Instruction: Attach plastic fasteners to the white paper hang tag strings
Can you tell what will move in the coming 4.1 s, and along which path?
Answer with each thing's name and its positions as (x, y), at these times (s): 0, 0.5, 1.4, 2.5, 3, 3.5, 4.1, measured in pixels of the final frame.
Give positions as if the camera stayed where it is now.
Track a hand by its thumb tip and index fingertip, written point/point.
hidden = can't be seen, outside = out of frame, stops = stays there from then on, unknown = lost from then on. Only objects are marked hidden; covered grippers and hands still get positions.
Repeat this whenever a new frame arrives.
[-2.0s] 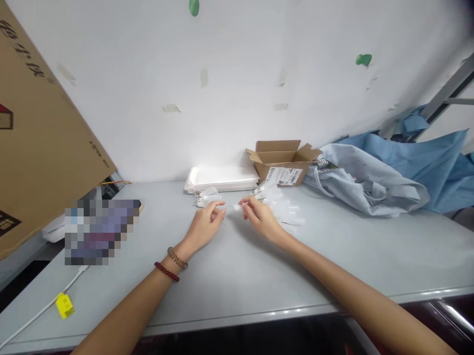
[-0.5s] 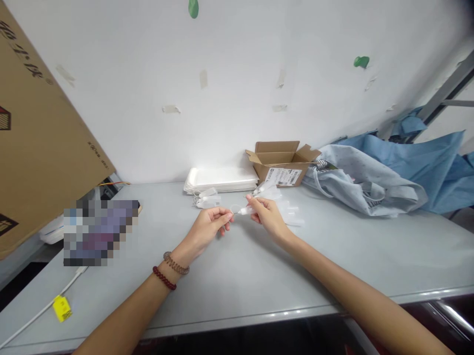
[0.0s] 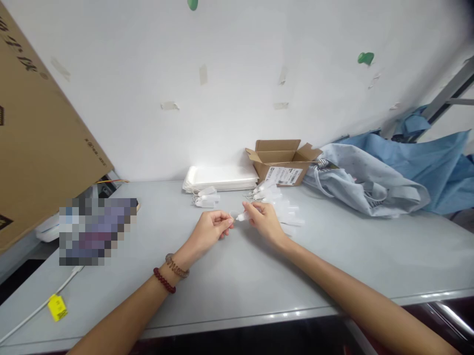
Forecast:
small translucent plastic bottle with white cap: (244, 216) (245, 212) (234, 214) (200, 220) (200, 220) hidden hidden
left hand: (235, 220)/(233, 226) (235, 216)/(234, 225) (225, 216)/(222, 222) (187, 205)/(189, 198) (194, 203)/(197, 194) (204, 204)/(207, 197) (214, 211)/(220, 204)
right hand: (243, 201)/(250, 218) (244, 198)/(251, 217) (241, 201)/(248, 220) (324, 211)/(320, 203) unknown

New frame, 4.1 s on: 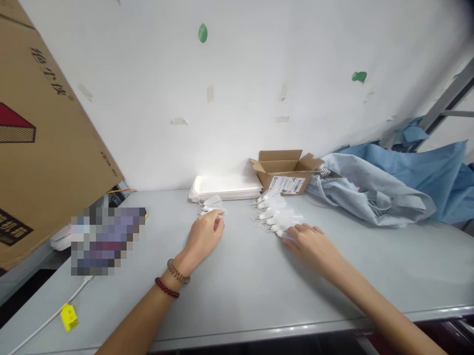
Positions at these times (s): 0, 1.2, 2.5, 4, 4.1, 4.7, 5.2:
small translucent plastic bottle with white cap: (285, 234) (248, 219) (249, 221) (249, 226) (248, 227) (246, 228) (203, 228)
left hand: (221, 219)/(226, 212) (232, 218)/(234, 221) (235, 220)/(238, 226) (239, 228)/(237, 235) (239, 230)/(238, 237) (239, 233)/(238, 234) (205, 208)/(203, 212)
right hand: (288, 236)/(292, 241) (253, 209)/(251, 221) (254, 209)/(249, 223) (252, 214)/(248, 228) (252, 215)/(249, 229) (250, 213)/(247, 229) (254, 210)/(251, 220)

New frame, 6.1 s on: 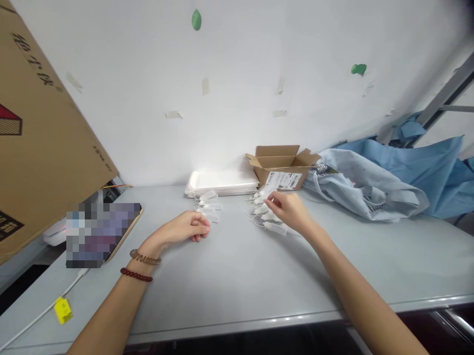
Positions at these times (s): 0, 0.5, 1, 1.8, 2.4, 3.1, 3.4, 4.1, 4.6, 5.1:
small translucent plastic bottle with white cap: (276, 228) (274, 229) (260, 235) (252, 243) (250, 233) (249, 231) (247, 229) (246, 231) (245, 231) (203, 221)
left hand: (212, 230)/(209, 231) (216, 236)/(208, 243) (230, 230)/(231, 225) (236, 229)/(239, 232) (233, 225)/(233, 232) (236, 227)/(236, 233) (237, 230)/(236, 237) (237, 230)/(235, 242) (233, 228)/(231, 234) (193, 201)/(194, 202)
right hand: (267, 201)/(269, 207) (267, 230)/(275, 229) (251, 230)/(258, 233) (243, 240)/(247, 238) (244, 224)/(244, 235) (241, 222)/(240, 227) (240, 227)/(238, 225) (238, 229)/(236, 224) (238, 228)/(237, 219) (252, 246)/(252, 234)

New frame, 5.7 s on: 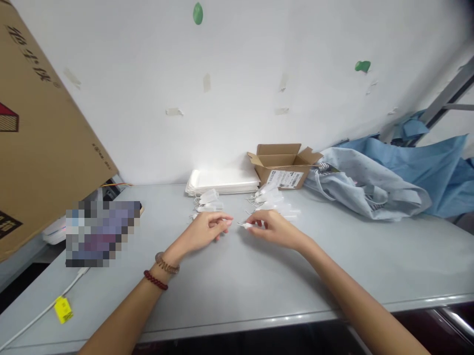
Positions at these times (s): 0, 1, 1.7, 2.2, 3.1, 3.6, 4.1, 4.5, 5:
small translucent plastic bottle with white cap: (251, 226) (245, 224) (244, 226) (244, 227) (244, 231) (203, 220) (204, 222) hidden hidden
small translucent plastic bottle with white cap: hidden (286, 217) (286, 217) (286, 217) (286, 217) (259, 221) (259, 222) (257, 222) (253, 220)
left hand: (231, 222)/(233, 222) (233, 220)/(231, 231) (236, 221)/(232, 231) (237, 223)/(233, 234) (238, 229)/(236, 236) (205, 205)/(204, 209) (200, 204)/(202, 201) (227, 220)/(231, 218) (236, 223)/(237, 228)
right hand: (250, 229)/(247, 231) (244, 222)/(240, 229) (241, 224)/(238, 232) (241, 225)/(238, 232) (242, 228)/(239, 233) (255, 211)/(252, 208) (259, 217)/(257, 215) (255, 224)/(251, 221) (249, 222)/(246, 217)

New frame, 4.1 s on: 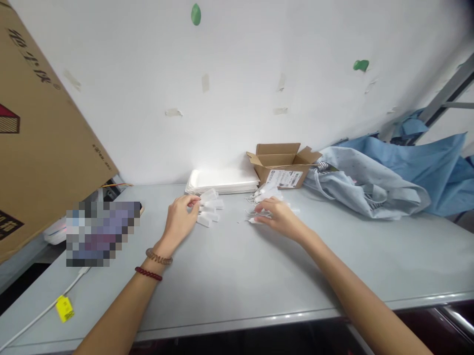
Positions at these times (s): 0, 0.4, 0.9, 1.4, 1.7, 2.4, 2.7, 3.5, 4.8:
small translucent plastic bottle with white cap: (258, 221) (257, 221) (252, 219) (251, 219) (250, 220) (251, 220) (248, 220) (245, 224) (236, 215)
left hand: (200, 203)/(202, 201) (226, 219)/(231, 217) (235, 222)/(237, 227) (236, 216)/(233, 226) (235, 215)/(233, 226) (233, 215)/(231, 227) (234, 215)/(231, 225) (237, 218)/(233, 228) (223, 213)/(222, 218)
right hand: (258, 217)/(257, 215) (255, 223)/(250, 220) (249, 221)/(245, 216) (246, 223)/(242, 212) (245, 223)/(243, 213) (245, 224)/(244, 214) (243, 225)/(244, 215) (239, 227)/(241, 219) (246, 222)/(245, 210)

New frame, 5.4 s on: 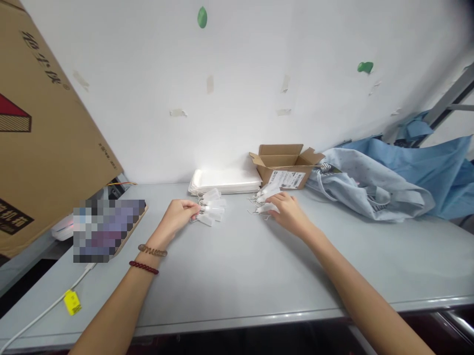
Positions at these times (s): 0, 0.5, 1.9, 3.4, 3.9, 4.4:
small translucent plastic bottle with white cap: (267, 208) (266, 210) (249, 210) (251, 209) (250, 211) (245, 217)
left hand: (202, 207)/(200, 214) (218, 214)/(220, 214) (232, 213)/(236, 220) (232, 213)/(235, 222) (233, 214)/(236, 223) (234, 220)/(234, 230)
right hand: (272, 210)/(264, 205) (271, 211)/(262, 206) (255, 208)/(251, 208) (257, 206)/(253, 206) (257, 207)/(251, 207) (252, 214)/(245, 214)

